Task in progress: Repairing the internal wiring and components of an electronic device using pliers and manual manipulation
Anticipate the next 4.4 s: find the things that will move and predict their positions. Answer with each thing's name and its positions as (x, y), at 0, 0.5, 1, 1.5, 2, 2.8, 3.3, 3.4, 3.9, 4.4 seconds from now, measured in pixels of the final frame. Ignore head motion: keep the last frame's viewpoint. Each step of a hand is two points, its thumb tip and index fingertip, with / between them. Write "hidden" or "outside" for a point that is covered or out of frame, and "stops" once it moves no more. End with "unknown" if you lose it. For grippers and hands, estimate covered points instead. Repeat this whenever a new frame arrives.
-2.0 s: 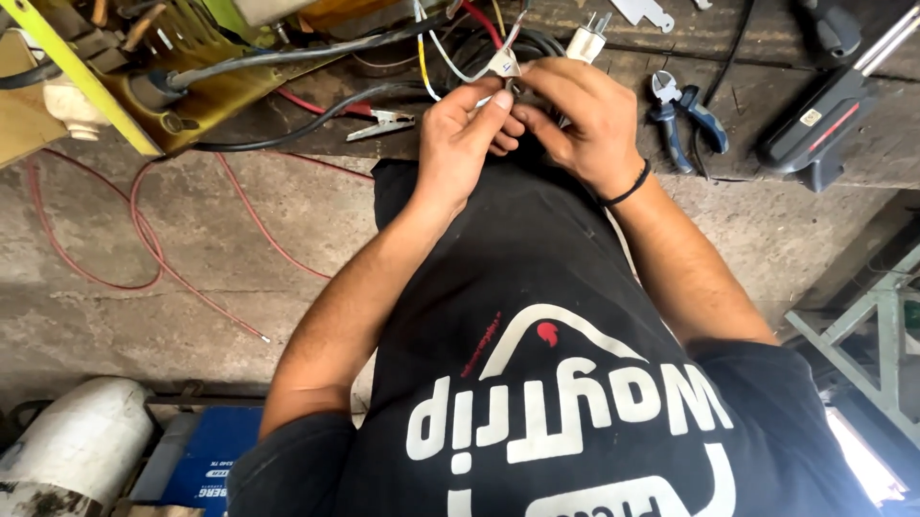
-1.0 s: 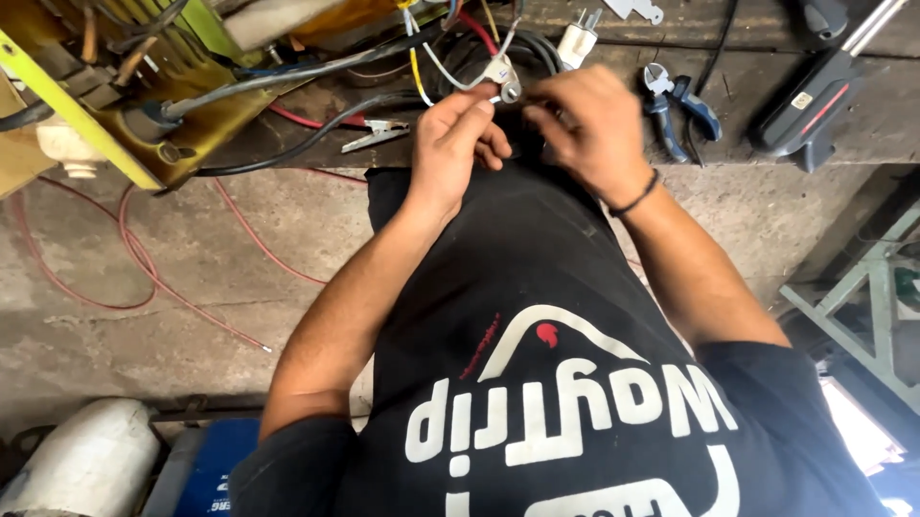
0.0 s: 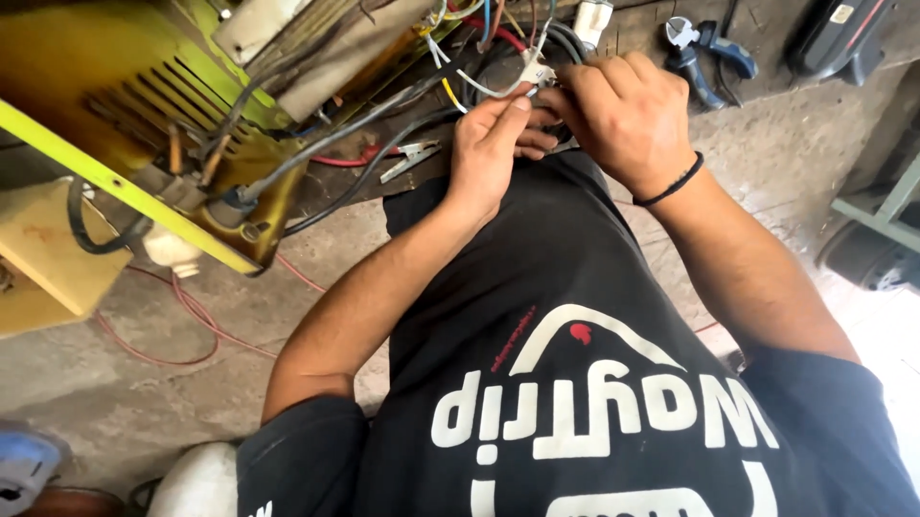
left hand: (523, 100)/(542, 91) (525, 101)/(543, 99) (525, 102)/(544, 108) (524, 101)/(537, 87) (525, 103)/(536, 88) (524, 104)/(534, 91) (525, 100)/(536, 91) (526, 100)/(533, 88) (528, 99)/(545, 113) (531, 102)/(549, 141)
right hand: (542, 83)/(578, 84) (548, 87)/(570, 74) (545, 66)/(589, 94) (573, 116)/(573, 66) (573, 108)/(578, 88) (540, 73)/(582, 79) (553, 68)/(577, 104) (552, 79)/(582, 95) (556, 72)/(576, 104) (556, 73)/(586, 99)

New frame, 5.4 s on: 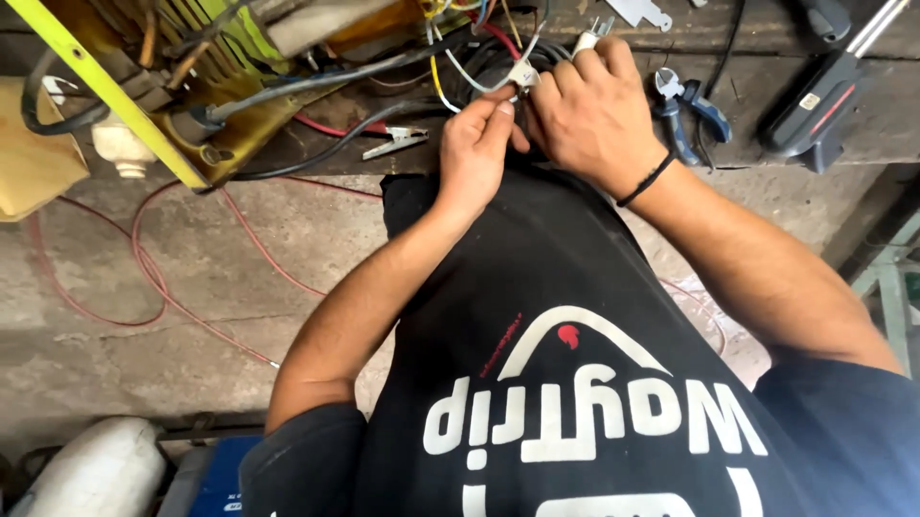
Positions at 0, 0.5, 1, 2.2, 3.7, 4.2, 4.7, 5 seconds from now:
small silver wrench: outside outside outside hidden (546, 129) (560, 110) (566, 61) (558, 65)
left hand: (506, 106)/(524, 141) (508, 105)/(527, 132) (510, 106)/(531, 136) (518, 112)/(519, 98) (515, 104)/(524, 98) (510, 105)/(518, 95) (491, 124)/(512, 88) (496, 112)/(514, 89)
right hand: (526, 90)/(558, 104) (526, 92)/(568, 103) (541, 84)/(553, 127) outside (556, 140)/(550, 158) (570, 123)/(589, 129) (547, 92)/(536, 87) (527, 79)/(530, 84)

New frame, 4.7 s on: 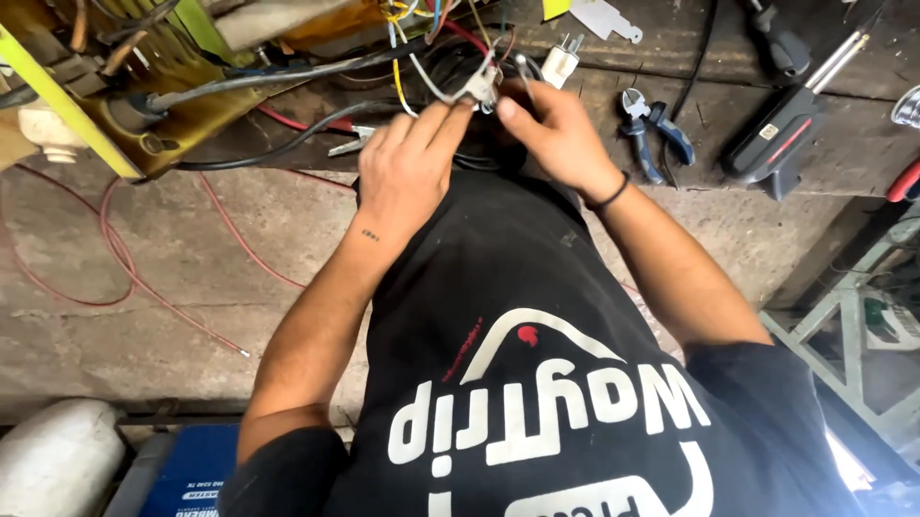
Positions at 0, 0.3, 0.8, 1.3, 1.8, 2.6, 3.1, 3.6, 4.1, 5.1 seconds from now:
white connector with wires and ring terminal: (482, 86) (481, 89) (475, 84) (479, 79) (478, 80) (481, 76) (489, 60) (481, 68) (483, 60) (492, 73)
small silver wrench: (523, 78) (515, 81) (500, 87) hidden hidden hidden hidden hidden hidden outside
left hand: (445, 134)/(466, 101) (451, 123)/(470, 101) (468, 121)/(464, 106) (476, 109)/(478, 136) (468, 112)/(483, 117) (475, 107)/(489, 110) (482, 69)/(495, 63) (477, 73)/(490, 69) (480, 70)/(495, 66) (434, 118)/(472, 85)
right hand: (501, 107)/(495, 100) (483, 93)/(488, 97) (491, 99)/(499, 80) (502, 89)/(547, 80) (508, 72)/(539, 78) (498, 80)/(546, 74) (501, 70)/(544, 63) (493, 80)/(546, 72) (491, 88)/(548, 80) (491, 71)/(494, 53)

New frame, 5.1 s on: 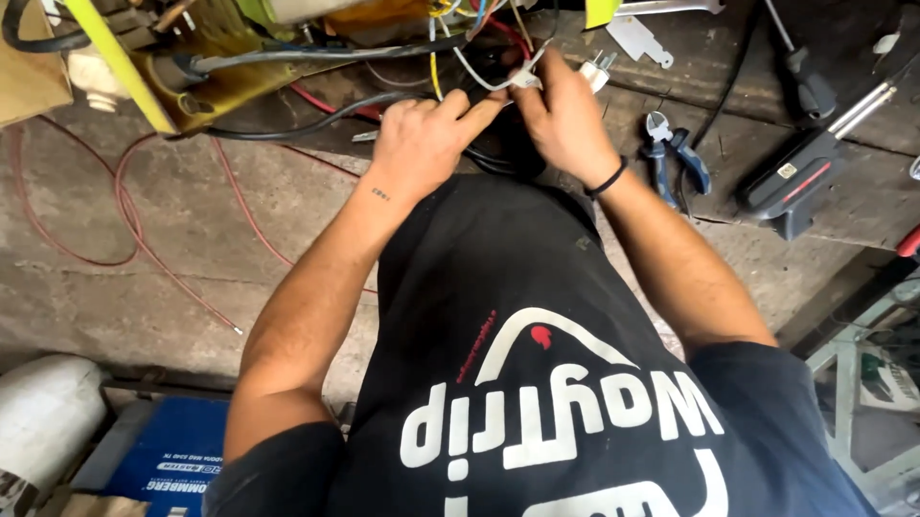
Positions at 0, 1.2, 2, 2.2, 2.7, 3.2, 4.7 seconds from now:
white connector with wires and ring terminal: (523, 79) (533, 75) (536, 69) (541, 67) (536, 70) (538, 73) (564, 62)
black cable: (295, 132) (295, 132) (301, 167) (291, 154) stops
left hand: (460, 116)/(502, 88) (458, 120)/(477, 88) (358, 156)/(342, 175) (373, 130)/(393, 97) (410, 97)/(391, 87) (395, 88)/(391, 61) (120, 136)/(100, 120)
right hand: (522, 77)/(527, 61) (531, 45)/(531, 41) (533, 48)/(538, 52) (534, 52)/(533, 40) (524, 84)/(524, 98) (532, 86)/(527, 96) (560, 80)/(560, 88)

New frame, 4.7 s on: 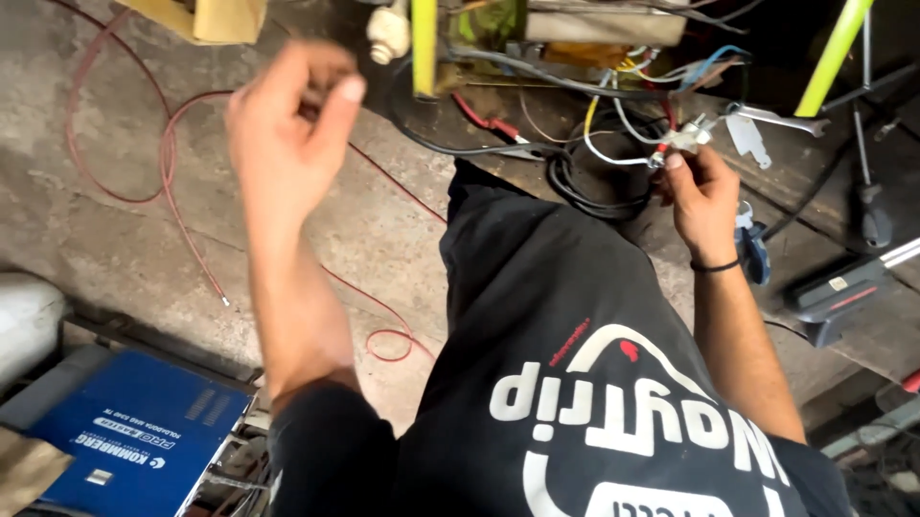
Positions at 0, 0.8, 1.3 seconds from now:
left hand: (376, 93)/(364, 76) outside (341, 71)/outside
right hand: (674, 154)/(668, 161) (636, 187)/(635, 187) (566, 210)/(570, 208)

